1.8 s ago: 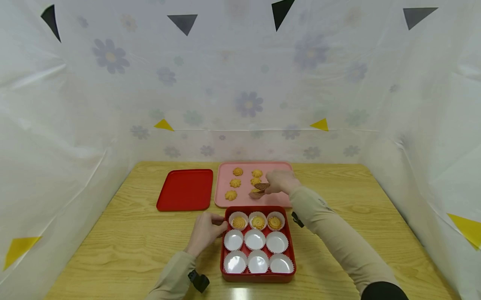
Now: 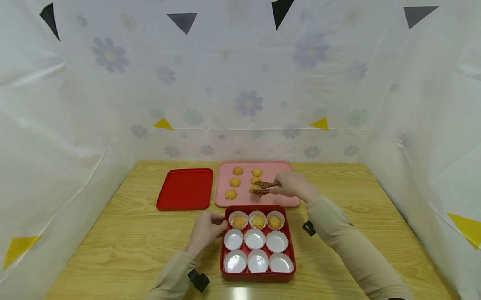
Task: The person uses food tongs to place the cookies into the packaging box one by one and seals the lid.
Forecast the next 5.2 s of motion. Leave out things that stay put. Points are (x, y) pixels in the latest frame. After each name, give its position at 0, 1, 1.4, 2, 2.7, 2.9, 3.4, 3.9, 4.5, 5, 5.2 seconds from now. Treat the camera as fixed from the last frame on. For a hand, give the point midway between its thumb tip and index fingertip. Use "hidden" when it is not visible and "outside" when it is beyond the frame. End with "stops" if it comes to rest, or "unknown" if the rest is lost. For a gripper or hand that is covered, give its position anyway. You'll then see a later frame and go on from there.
metal food tongs: (269, 187) (264, 208) (256, 219) (253, 229) (253, 229) (255, 227) (262, 216) (270, 197) (274, 189) (271, 184) (270, 182)
golden swirl cookie: (255, 188) (245, 209) (240, 222) (235, 234) (234, 242) stops
right hand: (276, 193) (272, 216) (267, 226) (264, 233) (264, 233) (263, 231) (270, 220) (276, 206) (280, 197) (279, 192) (278, 188)

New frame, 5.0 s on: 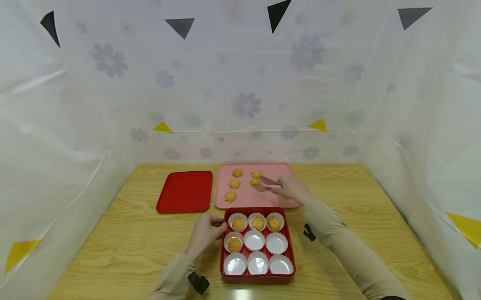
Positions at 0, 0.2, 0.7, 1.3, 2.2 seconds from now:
right hand: (278, 193) (277, 189) (272, 185) (269, 185) (262, 185)

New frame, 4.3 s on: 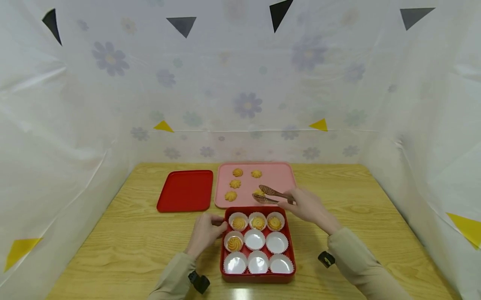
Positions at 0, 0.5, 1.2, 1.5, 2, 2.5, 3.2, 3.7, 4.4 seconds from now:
metal food tongs: (275, 197) (280, 208) (276, 229) (274, 230) (273, 232) (272, 232) (277, 208) (284, 192) (280, 179)
golden swirl cookie: (259, 193) (261, 208) (257, 232) (256, 234) (255, 237) (255, 240) stops
right hand: (285, 207) (288, 218) (284, 234) (283, 235) (281, 236) (282, 235) (283, 213) (289, 199) (286, 187)

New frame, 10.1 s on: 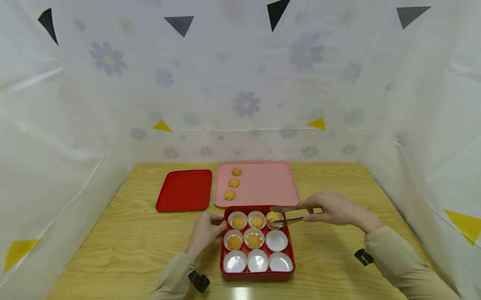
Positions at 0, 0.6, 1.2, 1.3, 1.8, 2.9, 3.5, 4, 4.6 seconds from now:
metal food tongs: (295, 213) (293, 221) (292, 227) (291, 228) (290, 230) (289, 224) (283, 218) (276, 204) (264, 193)
golden swirl cookie: (274, 217) (274, 226) (275, 235) (275, 235) (275, 239) (274, 243) stops
right hand: (302, 215) (301, 222) (304, 231) (304, 231) (302, 233) (298, 228) (290, 222) (283, 212) (273, 201)

